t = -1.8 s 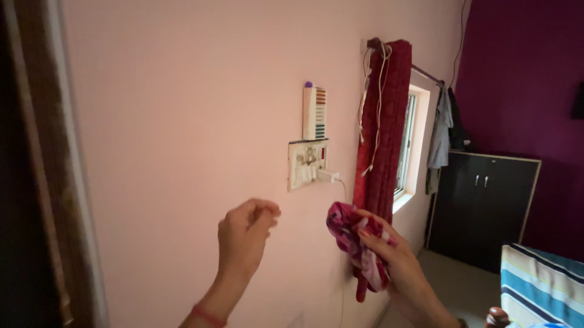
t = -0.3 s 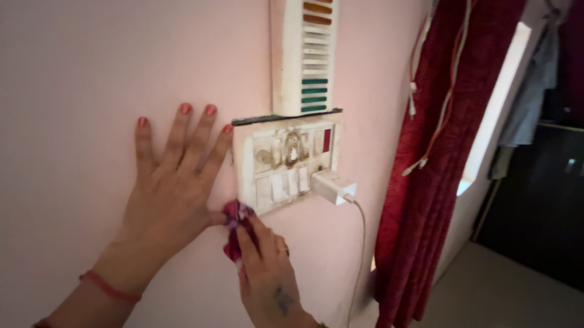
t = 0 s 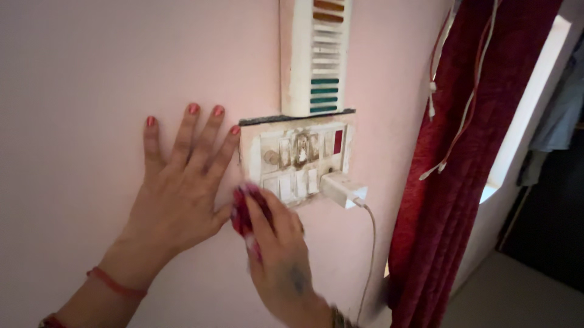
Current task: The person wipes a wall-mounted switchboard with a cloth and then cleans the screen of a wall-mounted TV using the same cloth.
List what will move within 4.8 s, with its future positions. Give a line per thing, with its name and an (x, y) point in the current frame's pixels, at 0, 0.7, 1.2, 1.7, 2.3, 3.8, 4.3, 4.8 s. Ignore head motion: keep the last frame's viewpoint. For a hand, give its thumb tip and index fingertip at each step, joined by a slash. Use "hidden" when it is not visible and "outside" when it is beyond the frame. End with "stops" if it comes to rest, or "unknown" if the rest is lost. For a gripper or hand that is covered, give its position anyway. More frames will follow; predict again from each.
pink patterned cloth: (245, 216) (268, 233) (256, 235) (285, 222) (272, 234) (278, 207) (279, 210) (298, 211)
left hand: (237, 202)/(231, 130) (251, 224)/(226, 136) (244, 207)/(218, 132) (246, 206)/(221, 133) (243, 220)/(219, 136) (244, 206)/(243, 123) (241, 209)/(243, 123) (244, 216)/(244, 132)
right hand: (255, 247)/(253, 202) (255, 242)/(268, 217) (253, 230)/(263, 216) (268, 227)/(277, 212) (273, 227)/(283, 217) (280, 200)/(285, 196) (281, 200)/(287, 194) (299, 200)/(300, 198)

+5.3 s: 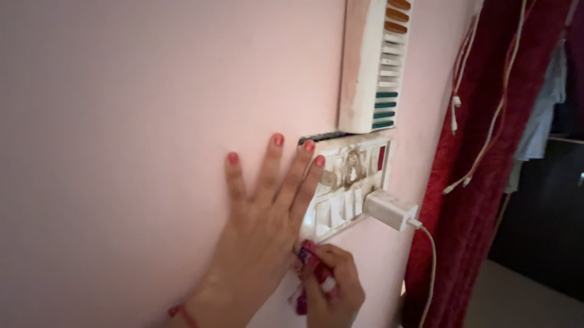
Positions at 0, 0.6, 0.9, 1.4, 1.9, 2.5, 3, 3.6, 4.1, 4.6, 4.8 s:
pink patterned cloth: (312, 272) (323, 248) (341, 185) (391, 160) (385, 187) (393, 148) (396, 154) (390, 172) (394, 179) (398, 190) (405, 183)
left hand: (297, 222)/(316, 156) (302, 272)/(311, 160) (338, 264)/(318, 152) (338, 229)/(313, 162) (323, 204)/(327, 156) (346, 204)/(347, 159) (332, 201)/(334, 157) (337, 188)/(330, 147) (324, 191)/(317, 150) (331, 192)/(329, 151) (335, 198)/(332, 157)
right hand: (309, 257)/(318, 247) (333, 248)/(320, 229) (349, 190)/(342, 168) (390, 163)/(385, 144) (392, 194)/(390, 180) (392, 151)/(395, 133) (395, 162)/(402, 145) (380, 179)/(389, 169) (388, 186)/(399, 177) (393, 196)/(400, 185) (404, 188)/(405, 172)

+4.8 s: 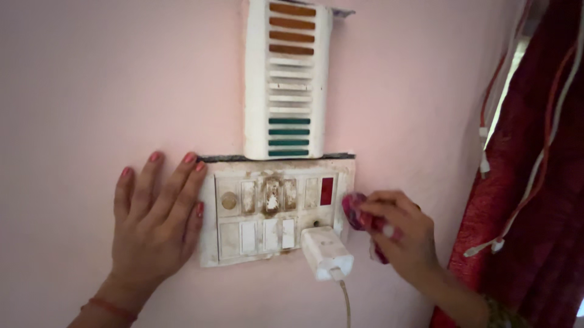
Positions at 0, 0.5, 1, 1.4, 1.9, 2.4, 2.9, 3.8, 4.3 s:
pink patterned cloth: (367, 220) (329, 254) (321, 264) (353, 266) (317, 255) (327, 270) (315, 268) (357, 271) outside
left hand: (200, 201)/(198, 164) (285, 302)/(270, 273) (280, 287)/(287, 268) (283, 287)/(288, 267) (290, 290)/(290, 269) (288, 290)/(289, 272) (288, 299)/(293, 277) (315, 306)/(302, 283) (315, 291)/(305, 287)
right hand: (370, 227)/(365, 207) (328, 265)/(313, 244) (318, 274)/(305, 263) (356, 285)/(329, 259) (315, 253)/(307, 241) (323, 268)/(314, 249) (316, 266)/(307, 252) (348, 263)/(341, 247) (368, 305)/(362, 295)

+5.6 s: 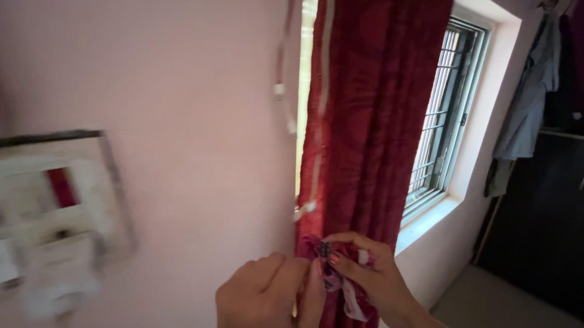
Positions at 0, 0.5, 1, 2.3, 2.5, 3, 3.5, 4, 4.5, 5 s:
pink patterned cloth: (333, 272) (439, 246) (512, 215) outside outside outside outside outside outside outside
left hand: (311, 266)/(305, 275) (428, 228)/(422, 241) (501, 191)/(492, 197) outside outside outside outside outside outside outside
right hand: (332, 259)/(324, 246) (428, 245)/(416, 232) (502, 216)/(493, 208) outside outside outside outside outside outside outside

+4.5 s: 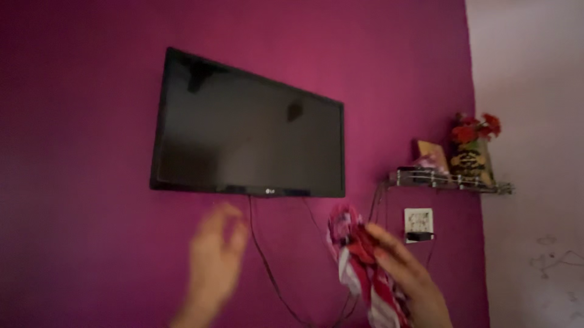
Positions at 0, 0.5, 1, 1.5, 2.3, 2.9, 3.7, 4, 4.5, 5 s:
pink patterned cloth: (363, 264) (319, 187) (254, 136) (293, 126) (191, 113) (233, 147) (330, 157) (226, 145) (141, 108) (239, 82)
left hand: (242, 224)/(238, 210) (167, 151)/(143, 147) (153, 166)/(170, 184) (152, 168)/(166, 188) (152, 167)/(163, 184) (146, 167)/(159, 187) (147, 170)/(160, 188) (151, 168)/(160, 187) stops
right hand: (380, 252)/(366, 231) (326, 178)/(323, 156) (252, 140)/(253, 118) (296, 128)/(297, 111) (192, 110)/(193, 88) (240, 164)/(239, 144) (330, 164)/(333, 150) (230, 165)/(231, 139) (141, 118)/(126, 94) (234, 65)/(234, 48)

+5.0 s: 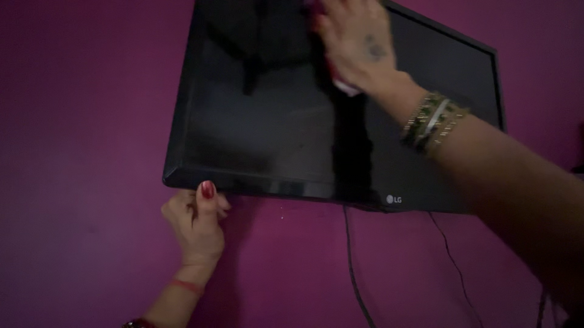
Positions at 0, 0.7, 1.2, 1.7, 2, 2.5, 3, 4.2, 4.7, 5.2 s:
pink patterned cloth: (330, 50) (439, 103) (333, 208) (274, 214) (300, 223) (367, 241) (393, 226) (359, 246) (332, 229) (367, 252)
left hand: (208, 182)/(221, 205) (205, 184)/(223, 210) (284, 214)/(275, 213) (231, 140)/(248, 157) (251, 189)/(253, 197) (337, 229)/(331, 221) (354, 253)/(355, 242) (311, 209)/(303, 201) (299, 175)/(305, 189) (366, 195)/(315, 185)
right hand: (324, 22)/outside (454, 95)/(453, 75) (338, 172)/(325, 165) (354, 160)/(344, 152) (389, 145)/(374, 132) (385, 138)/(370, 122) (394, 120)/(386, 103) (431, 166)/(397, 142) (386, 184)/(375, 187) (389, 189)/(363, 163)

